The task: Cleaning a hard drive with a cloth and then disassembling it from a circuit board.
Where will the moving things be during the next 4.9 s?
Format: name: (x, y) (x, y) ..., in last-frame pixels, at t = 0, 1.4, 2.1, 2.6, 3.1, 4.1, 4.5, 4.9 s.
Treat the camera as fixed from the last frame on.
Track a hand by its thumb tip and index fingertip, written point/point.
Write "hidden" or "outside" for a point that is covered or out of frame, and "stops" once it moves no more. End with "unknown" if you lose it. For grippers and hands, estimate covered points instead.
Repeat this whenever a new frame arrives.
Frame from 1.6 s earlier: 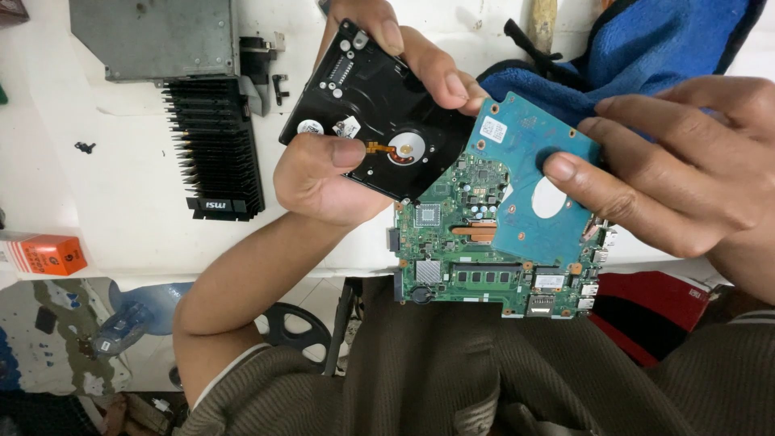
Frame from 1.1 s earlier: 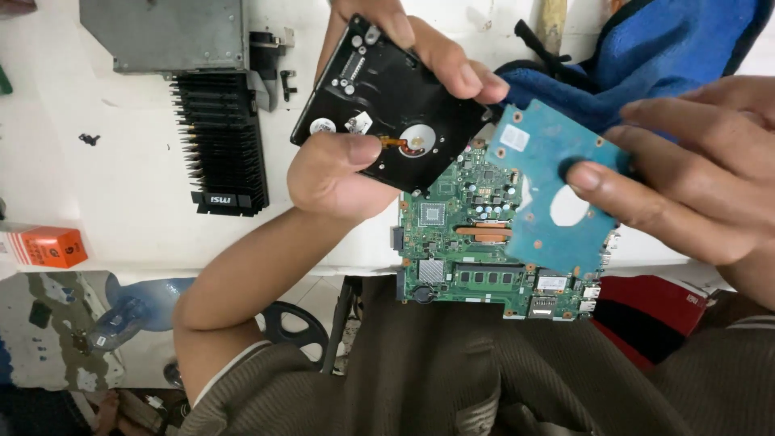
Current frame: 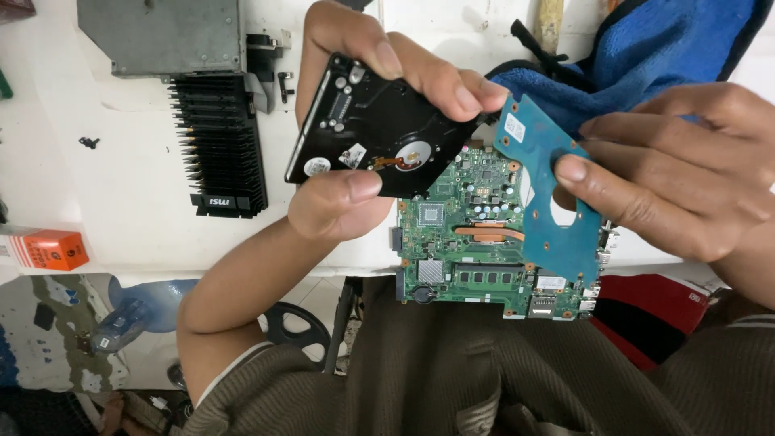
black hard drive: (380, 131) (398, 122) (384, 117) (394, 124) (401, 132) stops
teal hard drive circuit board: (555, 185) (566, 207) (556, 192) (561, 189) (566, 187) (562, 195) stops
left hand: (376, 172)/(382, 75) (384, 156)/(411, 66) (367, 153)/(392, 62) (377, 160)/(405, 67) (384, 169)/(417, 85) (388, 171)/(419, 92) (388, 168)/(423, 92) (384, 170)/(414, 90)
right hand: (573, 182)/(563, 159) (614, 183)/(583, 192) (607, 184)/(571, 178) (606, 174)/(576, 170) (604, 180)/(579, 166) (613, 178)/(579, 178) stops

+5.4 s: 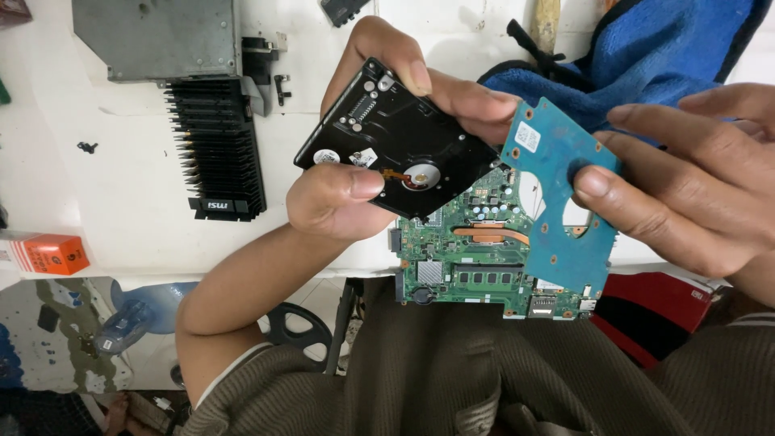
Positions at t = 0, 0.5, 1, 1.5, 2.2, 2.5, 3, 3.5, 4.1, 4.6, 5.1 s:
black hard drive: (396, 140) (394, 136) (382, 137) (378, 140) (381, 135) (373, 133) (377, 137) (382, 140) (381, 136) (386, 135) (350, 69)
teal hard drive circuit board: (563, 195) (560, 188) (560, 177) (560, 178) (554, 184) (555, 176) (558, 183) (557, 194) (556, 189) (554, 185) (673, 9)
left hand: (381, 176)/(413, 96) (382, 174)/(411, 93) (376, 181)/(398, 87) (372, 184)/(400, 86) (375, 179)/(403, 86) (367, 176)/(389, 83) (374, 182)/(391, 89) (376, 181)/(398, 92) (371, 178)/(395, 88) (380, 177)/(409, 87) (318, 111)/(332, 98)
right hand: (618, 171)/(583, 174) (627, 170)/(580, 170) (615, 191)/(573, 164) (604, 176)/(579, 172) (612, 159)/(575, 184) (623, 161)/(584, 169) (644, 162)/(586, 166) (606, 190)/(581, 185) (650, 165)/(587, 172) (625, 166)/(579, 175) (657, 25)/(658, 34)

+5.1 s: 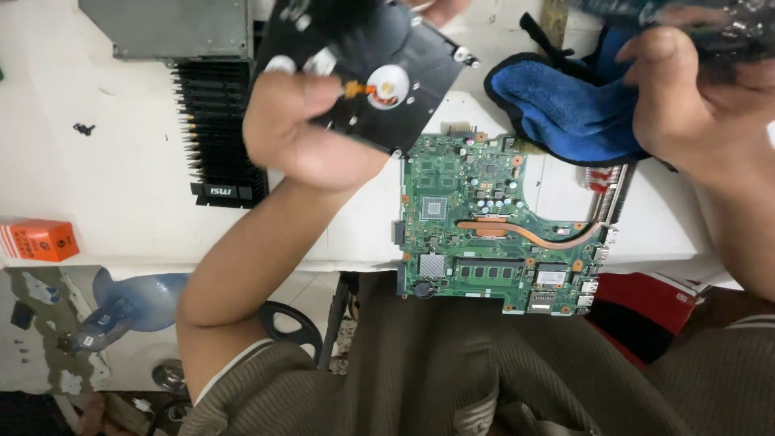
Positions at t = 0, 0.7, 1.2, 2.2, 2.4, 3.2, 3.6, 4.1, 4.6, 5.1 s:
black hard drive: (360, 58) (391, 64) (379, 55) (390, 82) (393, 83) (403, 117) (398, 119) (399, 117) (394, 113) (390, 109)
teal hard drive circuit board: (672, 15) (617, 28) (637, 3) (632, 177) (624, 182) (602, 186) (593, 175) (579, 185) (567, 182) (564, 176)
left hand: (326, 100)/(341, 87) (345, 51)/(381, 11) (336, 63)/outside (355, 91)/(434, 29) (367, 97)/(446, 29) (384, 166)/(419, 69) (380, 169)/(414, 69) (379, 158)/(414, 67) (365, 148)/(412, 59) (361, 145)/(407, 57)
right hand: (657, 29)/(657, 38) (646, 1)/(635, 37) outside/(664, 34) (607, 168)/(596, 143) (614, 159)/(600, 138) (622, 198)/(616, 165) (624, 169)/(613, 146) (611, 164)/(593, 161) (627, 148)/(595, 158) (603, 159)/(579, 158)

